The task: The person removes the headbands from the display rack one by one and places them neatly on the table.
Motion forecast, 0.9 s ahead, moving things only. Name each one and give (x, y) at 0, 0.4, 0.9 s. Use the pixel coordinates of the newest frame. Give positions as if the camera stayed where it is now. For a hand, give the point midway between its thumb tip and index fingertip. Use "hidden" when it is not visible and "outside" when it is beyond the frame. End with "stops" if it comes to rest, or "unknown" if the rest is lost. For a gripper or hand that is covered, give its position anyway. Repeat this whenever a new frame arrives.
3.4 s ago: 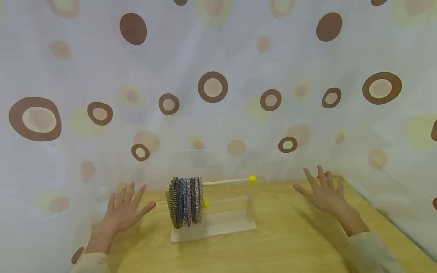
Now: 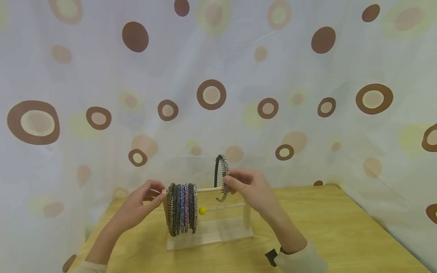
champagne rhinestone headband: (223, 177) (242, 167) hidden
right hand: (228, 176) (255, 165) unknown

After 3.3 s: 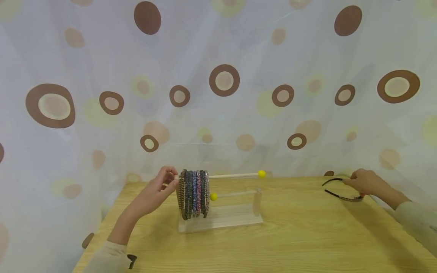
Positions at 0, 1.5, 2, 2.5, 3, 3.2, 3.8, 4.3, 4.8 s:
silver rhinestone headband: (207, 193) (207, 192) (207, 193) (211, 189) (213, 181) (215, 177) (222, 168) (227, 164) (235, 157)
right hand: (347, 182) (211, 184) (209, 186) (214, 182) (219, 179) (221, 178) (229, 173) (234, 170) (243, 164)

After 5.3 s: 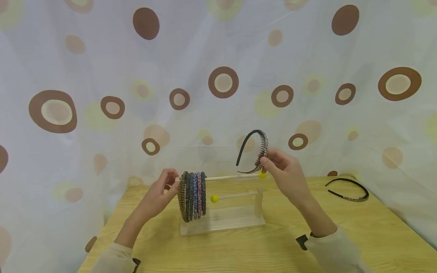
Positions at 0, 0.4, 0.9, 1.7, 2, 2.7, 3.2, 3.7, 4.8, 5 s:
silver rhinestone headband: (254, 152) (272, 153) (296, 150) (300, 152) (308, 158) (312, 174) (314, 183) (314, 184) stops
right hand: (263, 159) (281, 159) (302, 156) (310, 160) (316, 164) (324, 177) (326, 187) (325, 190) (323, 196) (324, 196)

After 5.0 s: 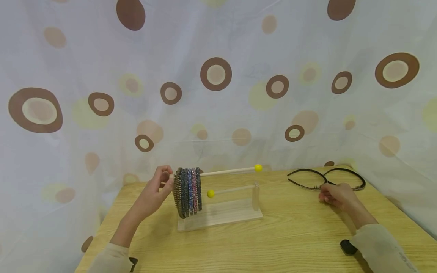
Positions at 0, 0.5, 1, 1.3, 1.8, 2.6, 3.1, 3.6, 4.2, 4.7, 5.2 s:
dark gray rhinestone headband: (199, 190) (199, 190) (199, 190) (199, 190) (199, 190) (199, 190) (200, 187) (202, 185) (205, 174) (209, 165) (216, 158)
right hand: (321, 187) (322, 179) (305, 162) (273, 166) (242, 177) (208, 185) (204, 181) (206, 181) (212, 174) (217, 169) (224, 162)

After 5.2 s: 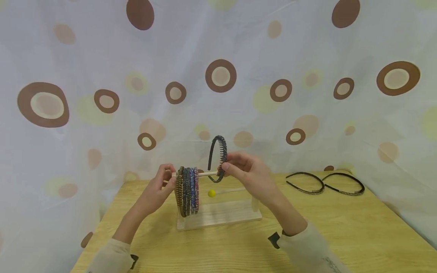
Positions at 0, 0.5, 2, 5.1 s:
dark gray rhinestone headband: (219, 159) (225, 156) (307, 151) (361, 206)
right hand: (227, 163) (235, 159) (324, 156) (368, 188)

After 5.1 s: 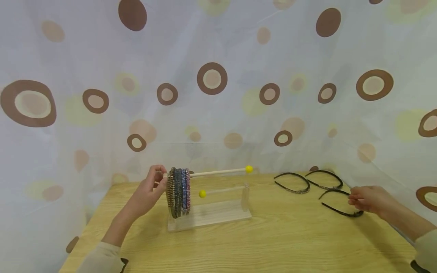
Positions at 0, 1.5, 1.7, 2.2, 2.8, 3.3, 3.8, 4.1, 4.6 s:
pink rhinestone headband: (188, 191) (188, 191) (188, 191) (189, 190) (189, 191) (193, 186) (200, 175) (204, 167) (209, 159)
right hand: (349, 186) (234, 176) (223, 177) (196, 182) (190, 182) (195, 181) (202, 175) (207, 168) (214, 161)

